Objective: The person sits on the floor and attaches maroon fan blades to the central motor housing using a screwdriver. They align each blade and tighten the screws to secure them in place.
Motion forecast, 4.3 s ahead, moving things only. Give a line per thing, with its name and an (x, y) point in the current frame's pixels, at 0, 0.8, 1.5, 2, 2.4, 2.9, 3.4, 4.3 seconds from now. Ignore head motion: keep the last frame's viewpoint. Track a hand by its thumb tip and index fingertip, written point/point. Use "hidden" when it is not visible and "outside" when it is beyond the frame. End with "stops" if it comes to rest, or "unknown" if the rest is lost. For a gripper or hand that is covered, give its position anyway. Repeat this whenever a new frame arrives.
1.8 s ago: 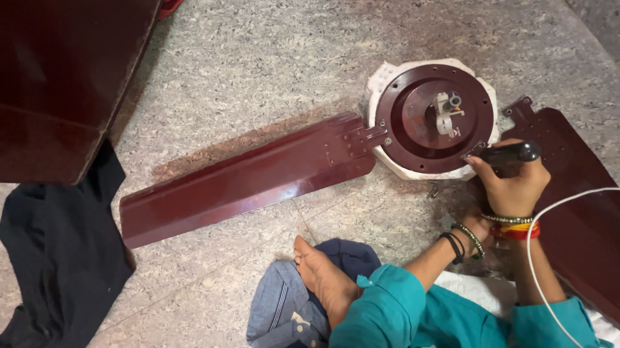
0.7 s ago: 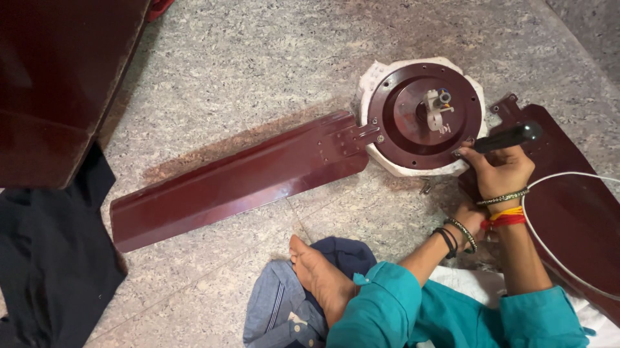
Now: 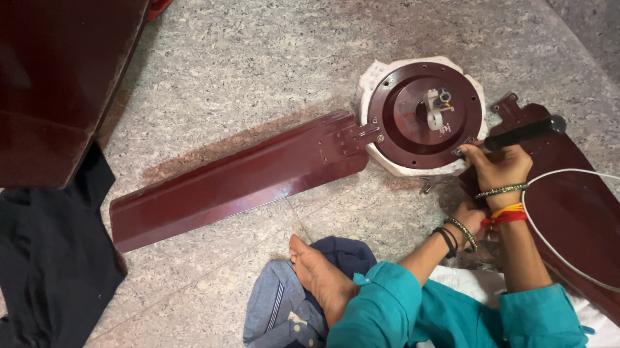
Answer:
black-handled screwdriver: (515, 136) (508, 128) (503, 115) (536, 148) hidden hidden hidden (574, 122)
maroon fan blade: (558, 247) (558, 247) (555, 245) (557, 242) (536, 214) (540, 217) (542, 218) (544, 227)
left hand: (492, 209)/(500, 204) (486, 213)/(492, 213) (491, 213)/(496, 206) (496, 209)/(502, 211) (506, 208)/(508, 211) (509, 207)/(513, 212) (508, 211)/(512, 213) (508, 208)/(504, 216)
right hand: (466, 145)/(473, 147) (465, 130)/(476, 150) (482, 136)/(481, 132) (478, 134)/(474, 125) (528, 157)/(520, 146) (542, 170)/(526, 155) (538, 166)/(529, 152) (561, 138)/(575, 127)

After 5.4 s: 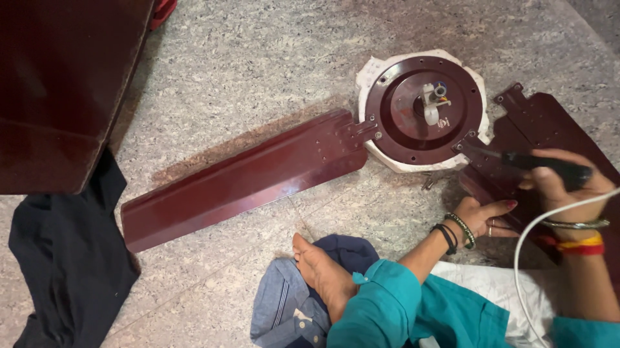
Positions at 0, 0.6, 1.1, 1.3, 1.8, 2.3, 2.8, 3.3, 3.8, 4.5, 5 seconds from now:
black-handled screwdriver: (528, 162) (562, 193) (521, 158) (519, 155) (512, 146) (507, 146) (510, 145) (510, 142) (507, 136) (491, 128) (489, 132)
maroon fan blade: (541, 215) (539, 214) (530, 216) (528, 215) (531, 222) (530, 221) (531, 221) (530, 220) (573, 247) (525, 223) (527, 219)
right hand: (540, 160)/(543, 151) (578, 184)/(576, 177) (522, 156)/(528, 153) (516, 154)/(527, 149) (501, 144)/(512, 138) (497, 144)/(510, 140) (504, 147)/(514, 140) (510, 138)/(517, 134) (511, 132)/(538, 116) (496, 115)/(510, 99) (485, 124)/(515, 118)

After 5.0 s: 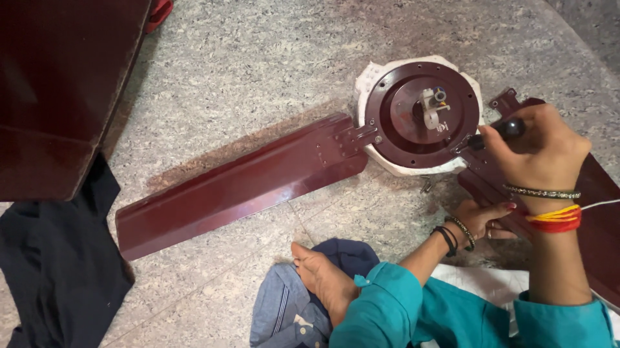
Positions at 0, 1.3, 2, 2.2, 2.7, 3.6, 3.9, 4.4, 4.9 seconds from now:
maroon fan blade: (523, 220) (523, 215) (544, 222) (541, 220) (546, 223) (538, 221) (530, 222) (539, 226) (532, 226)
right hand: (486, 128)/(515, 123) (498, 116)/(517, 124) (500, 148)/(522, 125) (494, 133)/(527, 126) (496, 146)/(515, 120) (479, 147)/(504, 117) (483, 123)/(515, 124) (484, 152)/(495, 128) (490, 124)/(514, 131)

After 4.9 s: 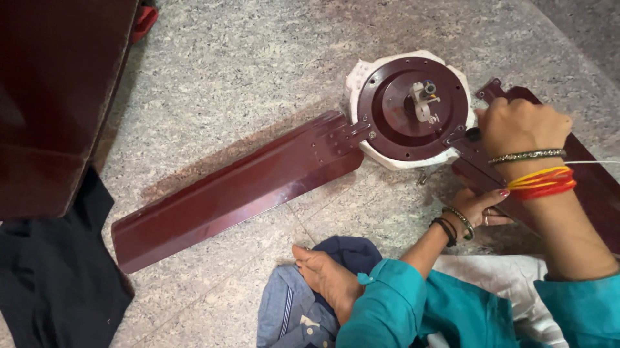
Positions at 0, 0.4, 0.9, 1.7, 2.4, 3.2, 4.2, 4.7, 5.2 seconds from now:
maroon fan blade: (525, 213) (535, 213) (527, 212) (536, 215) (536, 215) (520, 211) (523, 212) (494, 205) (525, 216)
right hand: (479, 115)/(502, 121) (481, 148)/(482, 121) (468, 117)/(490, 120) (488, 142)/(485, 126) (482, 149)/(491, 121) (469, 117)/(497, 120) (490, 124)/(496, 127) (478, 121)/(483, 126) (476, 143)/(483, 130)

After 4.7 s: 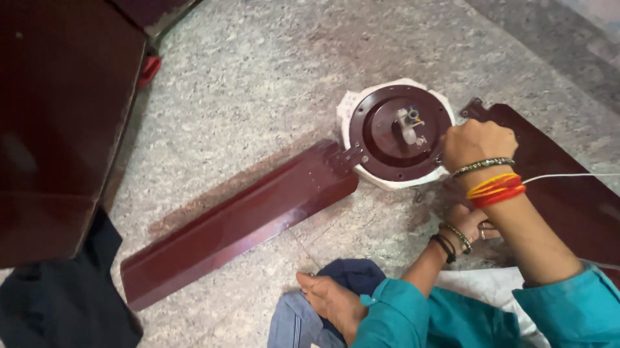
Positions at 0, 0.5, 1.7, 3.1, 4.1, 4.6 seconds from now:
maroon fan blade: (486, 217) (517, 225) (518, 227) (533, 225) stops
right hand: (458, 140)/(463, 144) (458, 160)/(463, 147) (455, 154)/(472, 152) (477, 163)/(485, 161) (464, 163)/(456, 153) (456, 167)/(455, 153)

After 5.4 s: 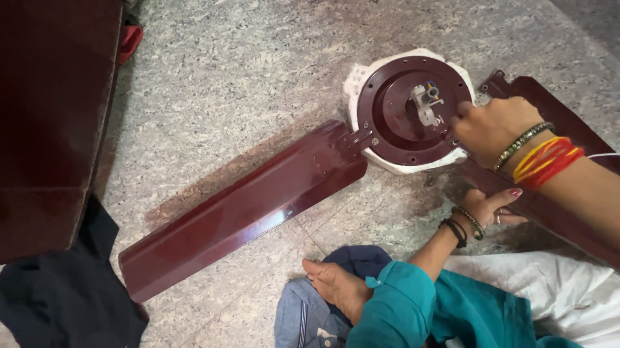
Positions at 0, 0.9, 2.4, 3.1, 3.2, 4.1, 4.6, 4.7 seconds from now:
maroon fan blade: (544, 209) (548, 209) (548, 214) (540, 213) (520, 211) (553, 215) stops
right hand: (475, 140)/(468, 127) (496, 151)/(503, 147) (487, 142)/(500, 139) (476, 149)/(485, 148) (461, 140)/(466, 141) (500, 141)/(502, 135) (487, 144)/(484, 135) (485, 144)/(483, 134)

